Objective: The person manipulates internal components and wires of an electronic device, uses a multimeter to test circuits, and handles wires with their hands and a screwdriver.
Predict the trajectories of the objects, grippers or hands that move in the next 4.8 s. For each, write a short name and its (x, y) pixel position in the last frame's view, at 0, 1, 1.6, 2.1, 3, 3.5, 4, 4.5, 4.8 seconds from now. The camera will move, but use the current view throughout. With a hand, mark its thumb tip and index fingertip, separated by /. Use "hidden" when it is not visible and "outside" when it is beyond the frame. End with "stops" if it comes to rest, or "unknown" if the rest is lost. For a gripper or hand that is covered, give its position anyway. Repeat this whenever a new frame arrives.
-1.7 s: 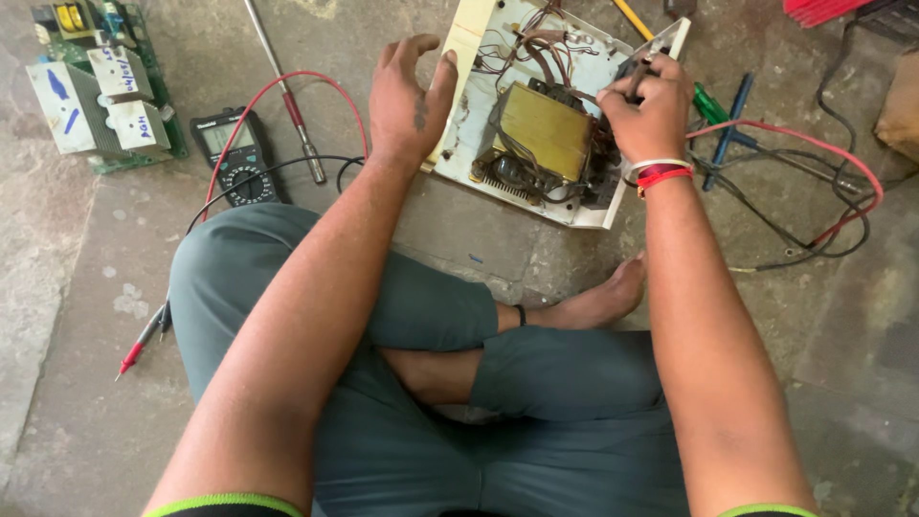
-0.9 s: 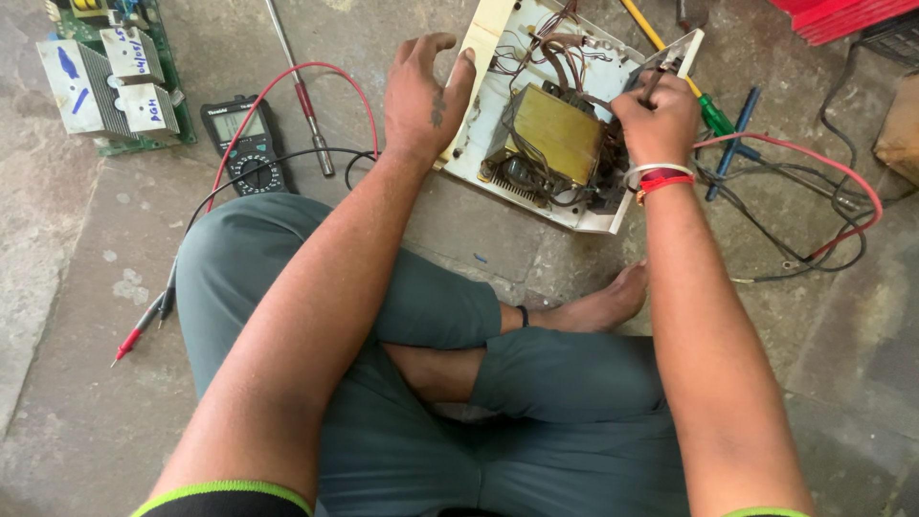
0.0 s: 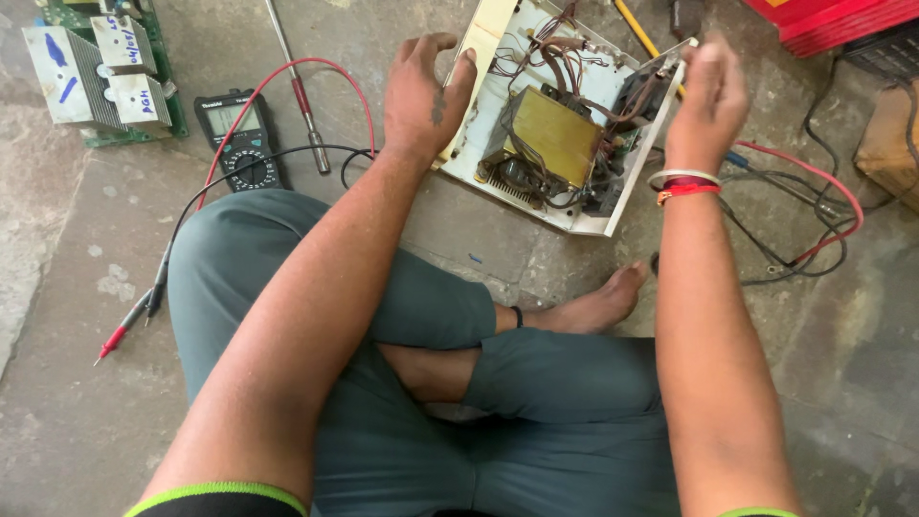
open cream inverter chassis with transformer: (560, 118) (566, 104) (562, 99) (556, 104) (566, 105) (572, 98) (565, 102) (571, 92) (569, 95)
left hand: (467, 57)/(448, 42) (502, 83)/(465, 59) (495, 91)/(453, 57) (488, 70)/(455, 64) (480, 44)/(465, 56) (482, 40)/(467, 52) (484, 36)/(463, 52) (484, 28)/(470, 42) (477, 34)/(464, 55)
right hand: (712, 55)/(708, 40) (682, 117)/(677, 108) (664, 115)/(661, 101) (648, 125)/(652, 119) stops

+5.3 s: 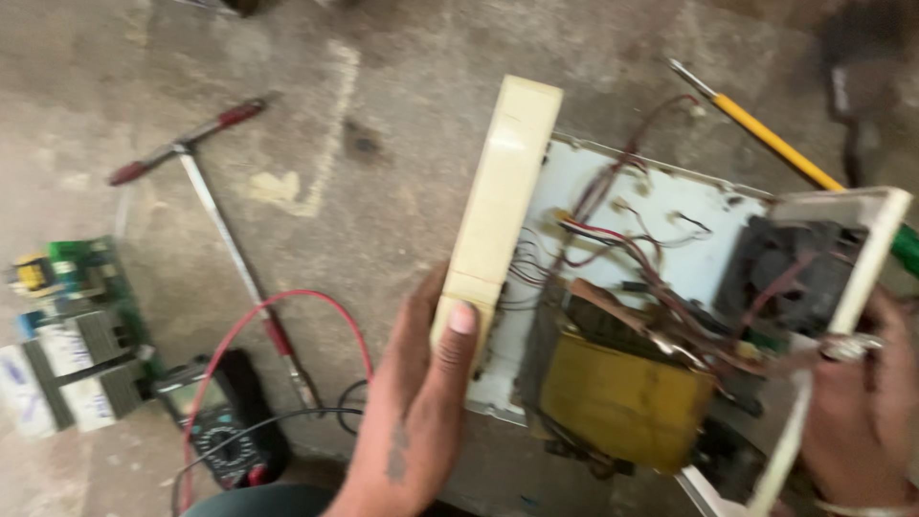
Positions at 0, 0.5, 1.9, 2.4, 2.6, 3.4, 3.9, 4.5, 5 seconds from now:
open cream inverter chassis with transformer: (646, 313) (628, 289) (733, 184) (665, 352) (647, 360) (664, 372) (638, 379) (623, 380) (606, 401)
left hand: (461, 303)/(452, 264) (445, 282)/(450, 250) (475, 266)/(423, 173) (522, 413)/(436, 304) (481, 416)/(418, 326) outside outside outside outside
right hand: (822, 338)/(825, 278) (843, 326)/(851, 266) outside (795, 388)/(841, 354) (777, 395)/(847, 366) (785, 479)/(887, 434) (769, 489)/(874, 443) (760, 489)/(848, 452) outside/(808, 470)

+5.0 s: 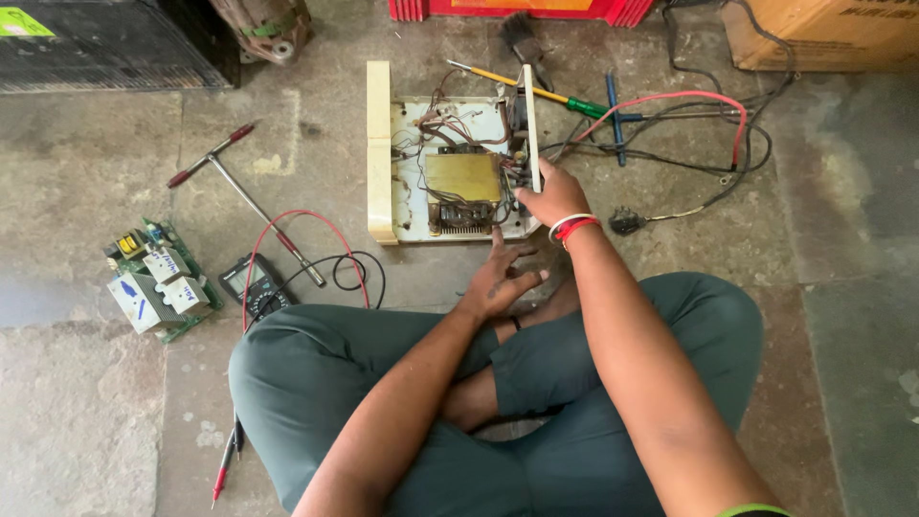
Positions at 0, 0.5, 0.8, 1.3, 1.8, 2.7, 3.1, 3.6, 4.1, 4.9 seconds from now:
left hand: (542, 278)/(530, 244) (548, 283)/(520, 235) (546, 282)/(524, 237) (541, 282)/(523, 238) (532, 288)/(519, 248) (510, 239)/(498, 224) (507, 228)/(505, 229) (510, 245)/(501, 233) (532, 280)/(496, 228) (531, 280)/(497, 229)
right hand: (521, 191)/(533, 162) (509, 205)/(530, 164) (503, 201)/(535, 160) (506, 193)/(539, 153) (517, 183)/(545, 150) (512, 191)/(541, 148) (512, 192)/(538, 154) (521, 188)/(541, 152) (526, 179)/(539, 155) (517, 183)/(538, 154)

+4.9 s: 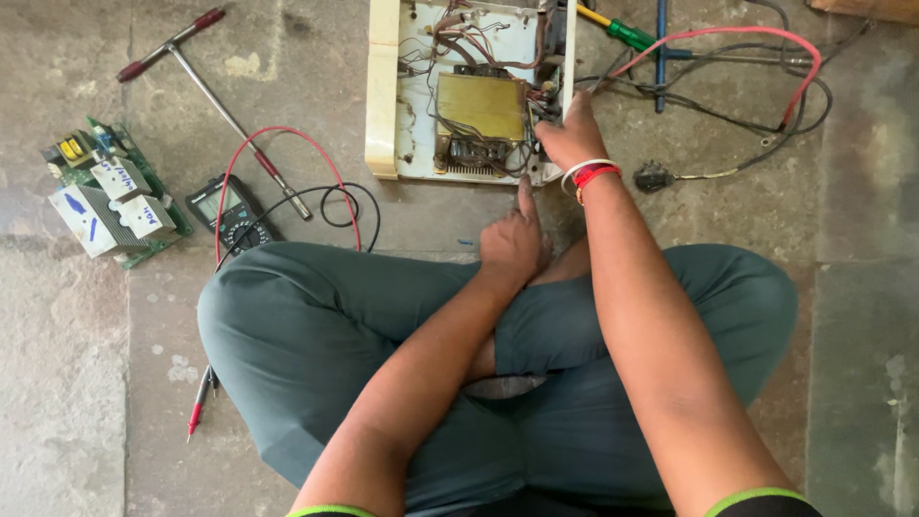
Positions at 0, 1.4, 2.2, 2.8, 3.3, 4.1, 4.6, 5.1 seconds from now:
small blue wire piece: (465, 241) (465, 241) (465, 241) (485, 221) (516, 189) (515, 195) (527, 204) (509, 200)
left hand: (546, 237)/(515, 176) (400, 158)/(395, 162) (417, 173)/(375, 186) (473, 240)/(462, 234) (504, 198)/(508, 178) (483, 189)/(478, 145) (463, 193)/(485, 141) (479, 197)/(482, 192)
right hand: (544, 123)/(571, 89) (536, 128)/(567, 101) (543, 126)/(577, 99) (541, 131)/(574, 104) (548, 200)/(537, 179) (537, 206)/(528, 205) (545, 207)/(530, 203) (529, 213)/(517, 209)

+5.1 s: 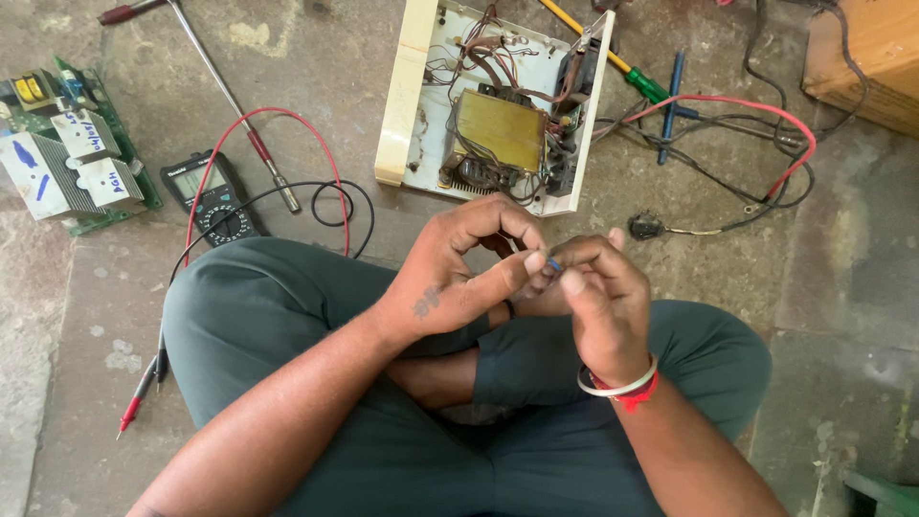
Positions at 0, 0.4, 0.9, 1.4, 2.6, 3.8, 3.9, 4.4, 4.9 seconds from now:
small blue wire piece: (554, 264) hidden hidden hidden (525, 238) (532, 247) (538, 243) (536, 242) (534, 251)
left hand: (533, 262)/(534, 255) (521, 224)/(524, 219) (422, 138)/(419, 150) (430, 142)/(434, 152) (495, 245)/(513, 221) (522, 238)/(532, 241) (525, 243)/(530, 239) (517, 256)/(521, 231) (517, 261)/(520, 235)
right hand: (570, 278)/(553, 269) (542, 266)/(528, 257) (476, 274)/(472, 258) (394, 263)/(403, 272) (537, 247)/(539, 233) (540, 261)/(536, 274) (543, 257)/(550, 259) (542, 251)/(552, 252) (556, 261)/(561, 284)

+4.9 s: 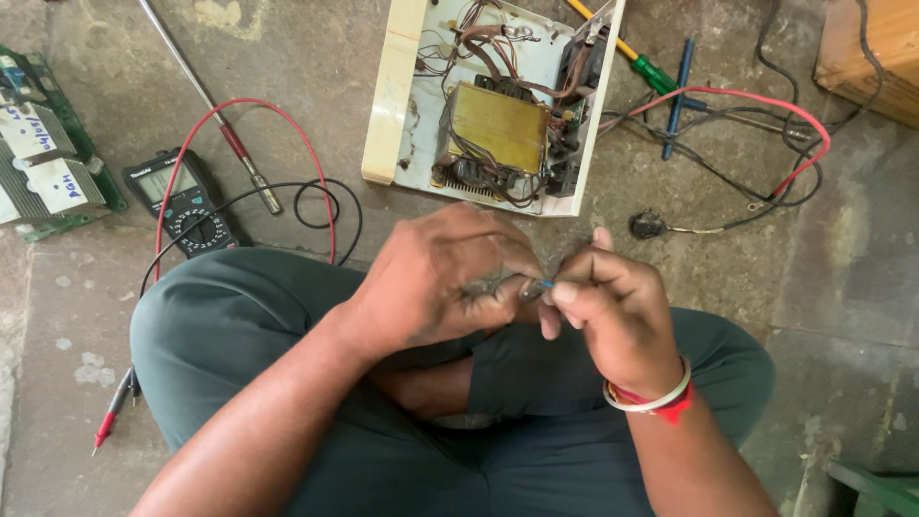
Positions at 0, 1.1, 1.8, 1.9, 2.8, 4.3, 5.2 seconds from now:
open cream inverter chassis with transformer: (491, 99) (491, 99) (491, 99) (491, 99) (491, 99) (491, 99) (491, 78)
small blue wire piece: (544, 284) (545, 260) (538, 264) (540, 258) (539, 243) (559, 205) (592, 158)
left hand: (524, 295)/(529, 267) (515, 269)/(520, 246) (515, 266)/(513, 248) (511, 266)/(508, 249) (519, 241)/(509, 229) (481, 203)/(479, 193) (394, 144)/(355, 101)
right hand: (564, 286)/(569, 310) (560, 257)/(552, 270) (562, 255)/(548, 286) (557, 261)/(548, 280) (549, 254)/(556, 249) (562, 223)/(561, 224) (588, 167)/(575, 176)

